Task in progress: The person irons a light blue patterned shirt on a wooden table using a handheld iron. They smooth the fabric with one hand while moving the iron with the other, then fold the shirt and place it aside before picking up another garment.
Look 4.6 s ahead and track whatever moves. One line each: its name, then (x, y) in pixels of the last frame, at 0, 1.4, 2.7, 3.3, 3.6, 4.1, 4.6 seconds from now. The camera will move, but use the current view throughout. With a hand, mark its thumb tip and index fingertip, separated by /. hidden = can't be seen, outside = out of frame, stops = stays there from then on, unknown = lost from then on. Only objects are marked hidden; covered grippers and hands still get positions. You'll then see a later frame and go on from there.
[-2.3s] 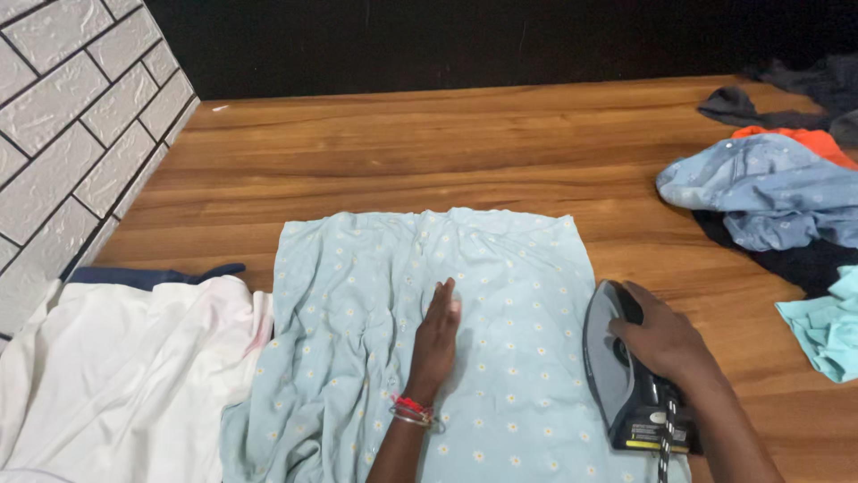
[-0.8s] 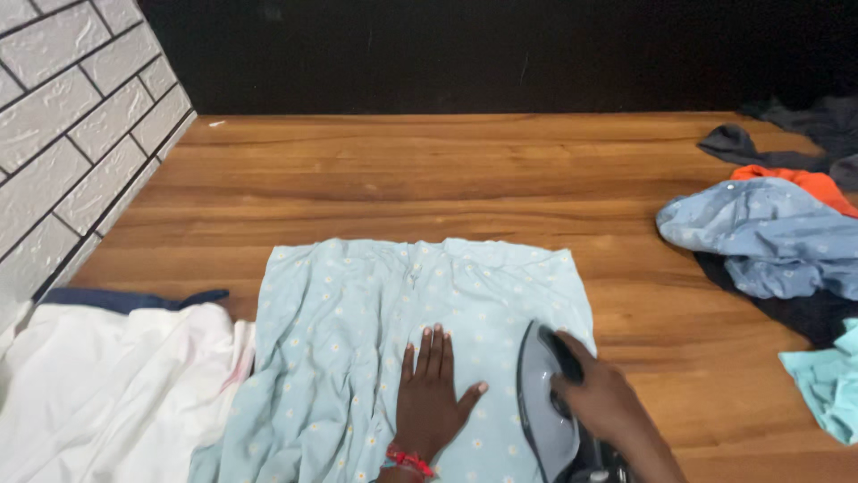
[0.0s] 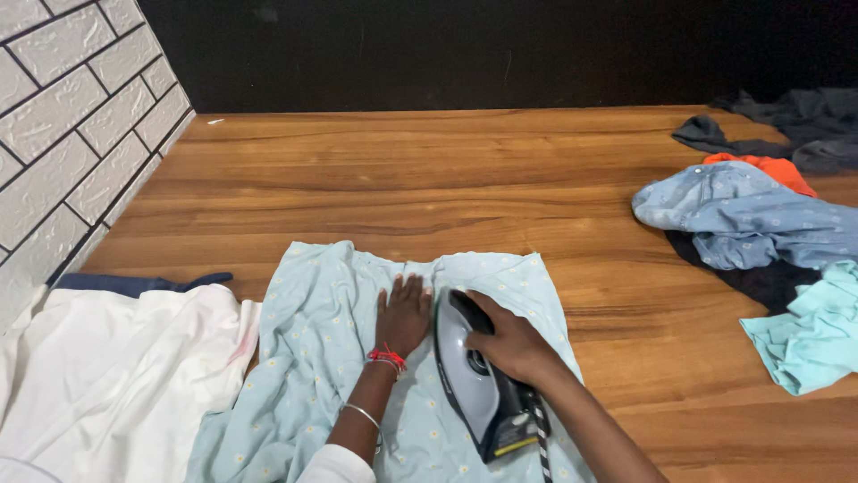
grey and black clothes iron: (485, 373) (438, 327) (499, 310) (537, 314) (529, 292) (483, 374) (483, 360)
left hand: (429, 293)/(420, 277) (408, 306)/(383, 282) (466, 304)/(443, 277) (474, 314)/(446, 277) (469, 309)/(445, 277) (455, 310)/(466, 301) (453, 312)/(456, 276)
right hand: (470, 345)/(474, 293) (418, 303)/(421, 262) (485, 287)/(488, 251) (525, 290)/(528, 251) (516, 273)/(526, 232) (493, 372)/(463, 343) (494, 355)/(476, 334)

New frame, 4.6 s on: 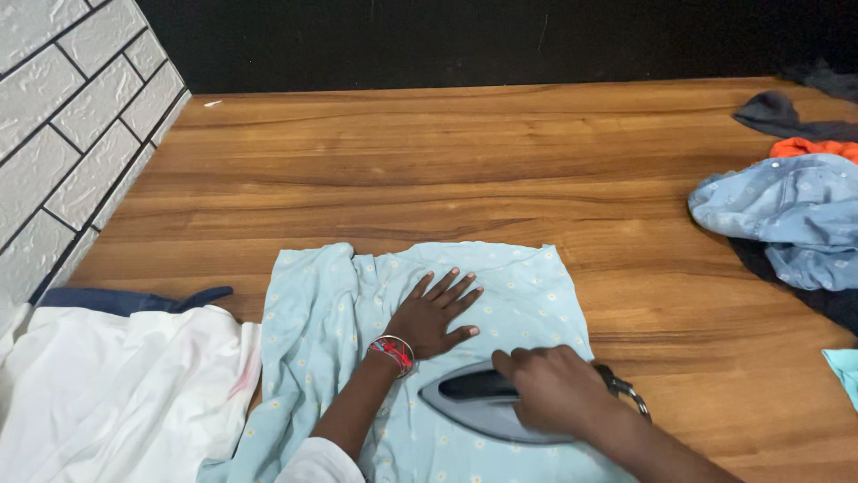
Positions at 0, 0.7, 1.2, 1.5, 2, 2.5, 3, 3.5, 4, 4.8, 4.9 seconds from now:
grey and black clothes iron: (516, 400) (535, 456) (541, 473) (513, 463) (514, 361) (559, 344) (495, 390) (511, 384) (563, 331) (566, 361) (540, 397)
left hand: (478, 332)/(481, 288) (476, 328)/(476, 286) (481, 313)/(490, 304) (402, 350)/(436, 322) (483, 398)/(427, 340) (481, 434)/(413, 363) (461, 417)/(409, 359) (453, 411)/(405, 354) (450, 402)/(407, 351) (478, 450)/(425, 371) (461, 423)/(415, 361)
right hand: (529, 396)/(507, 367) (552, 460)/(521, 420) outside/(539, 438) (515, 455)/(492, 410) (516, 350)/(507, 323) (558, 317)/(563, 300) (499, 374)/(495, 350) (509, 366)/(510, 339) (556, 307)/(565, 293) (564, 338)/(569, 315) (537, 369)/(539, 338)

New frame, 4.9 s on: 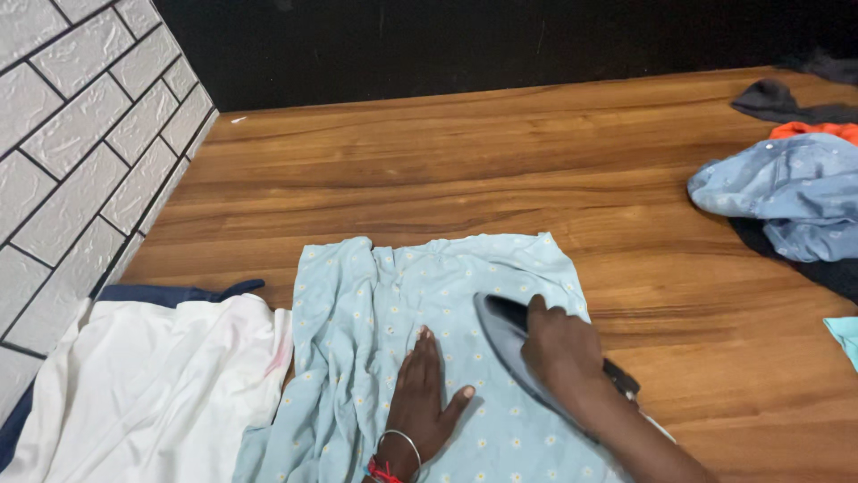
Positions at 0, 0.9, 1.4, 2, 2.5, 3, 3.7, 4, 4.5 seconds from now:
grey and black clothes iron: (547, 362) (653, 354) (627, 364) (532, 392) (532, 392) (509, 378) (469, 361) (479, 337) (493, 349)
light blue daisy-patterned shirt: (442, 376) (472, 386) (583, 404) (578, 365) (576, 351) stops
left hand: (474, 384)/(430, 331) (620, 395)/(576, 332) outside/(485, 419) (434, 293)/(397, 271) (411, 298)/(386, 277) (388, 299)/(392, 276) (418, 287)/(414, 272) (439, 298)/(421, 278) (451, 308)/(415, 277)
right hand: (542, 334)/(544, 307) (676, 346)/(691, 311) (642, 363)/(657, 321) (526, 285)/(528, 265) (521, 301)/(521, 275) (496, 359)/(487, 290) (448, 331)/(439, 274) (461, 317)/(454, 261) (481, 326)/(473, 268)

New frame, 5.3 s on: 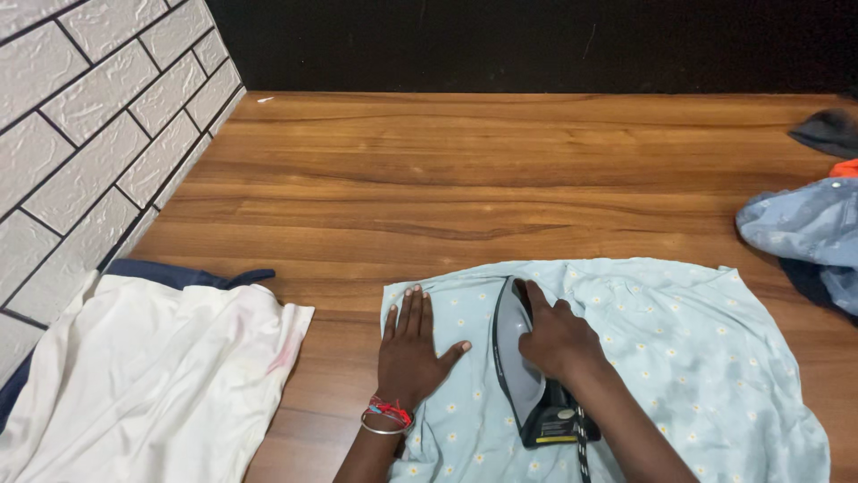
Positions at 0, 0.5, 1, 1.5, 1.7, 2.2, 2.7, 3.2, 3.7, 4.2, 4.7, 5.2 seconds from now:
grey and black clothes iron: (539, 364) (549, 359) (519, 387) (504, 382) (499, 411) (491, 419) (500, 396) outside (482, 468) (495, 443) (495, 442) (496, 464)
light blue daisy-patterned shirt: (593, 384) (593, 384) (593, 384) (593, 384) (593, 384) (593, 384) (580, 416) (574, 445) (574, 445) (574, 445) (565, 456) (564, 476)
left hand: (469, 343)/(421, 293) (454, 344)/(422, 293) (446, 307)/(450, 292) (459, 318)/(460, 298) (463, 326)/(457, 286) (462, 326)/(455, 284) (376, 432)/(355, 412) (400, 384)/(406, 383) (403, 413)/(419, 404) (385, 423)/(380, 425) outside outside
right hand: (530, 337)/(532, 278) (544, 337)/(540, 272) (512, 368)/(490, 332) (512, 378)/(496, 351) (511, 398)/(486, 372) (506, 418)/(484, 394) (504, 389)/(486, 362) (504, 480)/(481, 441) (495, 472)/(469, 440) (499, 445)/(478, 410) (501, 439)/(478, 403) (498, 455)/(480, 424)

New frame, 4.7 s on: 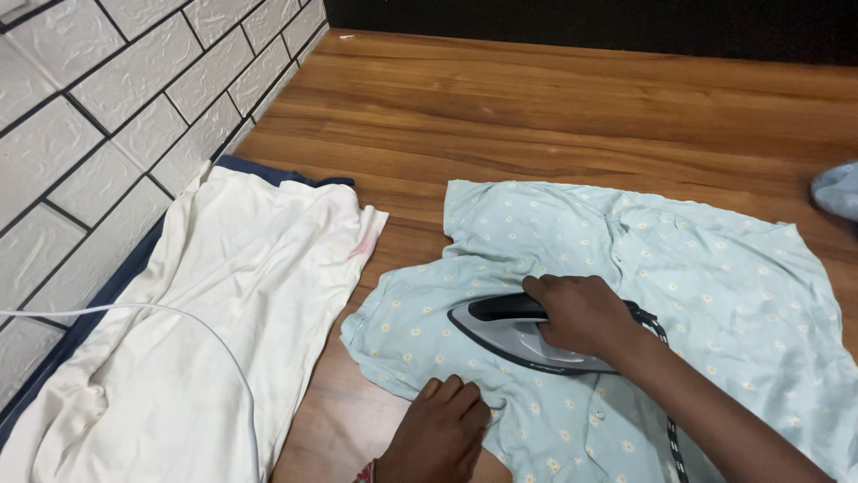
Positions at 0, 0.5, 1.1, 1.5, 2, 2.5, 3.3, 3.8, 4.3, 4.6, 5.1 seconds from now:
grey and black clothes iron: (543, 331) (544, 343) (482, 372) (489, 369) (489, 391) (503, 405) (477, 325) (474, 315) (468, 304) (462, 340) (477, 328)
light blue daisy-patterned shirt: (606, 343) (608, 346) (589, 297) stops
left hand: (478, 439)/(480, 424) (443, 464)/(437, 451) (435, 285)/(440, 287) (433, 280)/(444, 283) (436, 281)/(445, 284) (433, 281)/(442, 282) (438, 321)/(395, 283) (411, 302)/(378, 278) (424, 302)/(384, 278) (399, 297)/(380, 274) (400, 309)/(374, 283)
right hand: (552, 323)/(534, 295) (551, 327)/(537, 305) (496, 361)/(472, 339) (497, 367)/(480, 346) (501, 388)/(475, 361) (510, 415)/(492, 392) (471, 309)/(465, 289) (471, 301)/(480, 269) (438, 285)/(428, 244) (430, 319)/(416, 272) (450, 306)/(433, 259)

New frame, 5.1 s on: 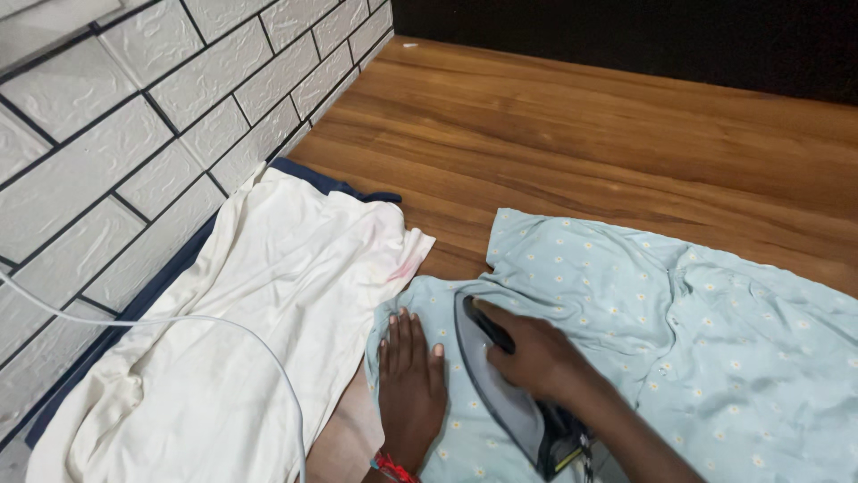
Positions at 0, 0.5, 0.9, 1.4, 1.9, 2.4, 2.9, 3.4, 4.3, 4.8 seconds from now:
grey and black clothes iron: (516, 382) (498, 411) (546, 380) (550, 393) (510, 432) (544, 414) (605, 377) (547, 379) (613, 286) (565, 363)
left hand: (435, 346)/(411, 312) (447, 361)/(417, 319) (470, 387)/(416, 334) (465, 393)/(413, 339) (484, 399)/(441, 345) (509, 431)/(443, 363) (496, 444)/(435, 380) (526, 362)/(480, 313) (520, 359)/(484, 313) (513, 359)/(480, 315)
right hand: (490, 355)/(476, 298) (472, 387)/(450, 328) (524, 354)/(512, 304) (527, 364)/(514, 310) (488, 411)/(471, 348) (525, 394)/(494, 331) (583, 339)/(572, 284) (532, 353)/(515, 300) (597, 247)/(596, 206) (546, 344)/(533, 291)

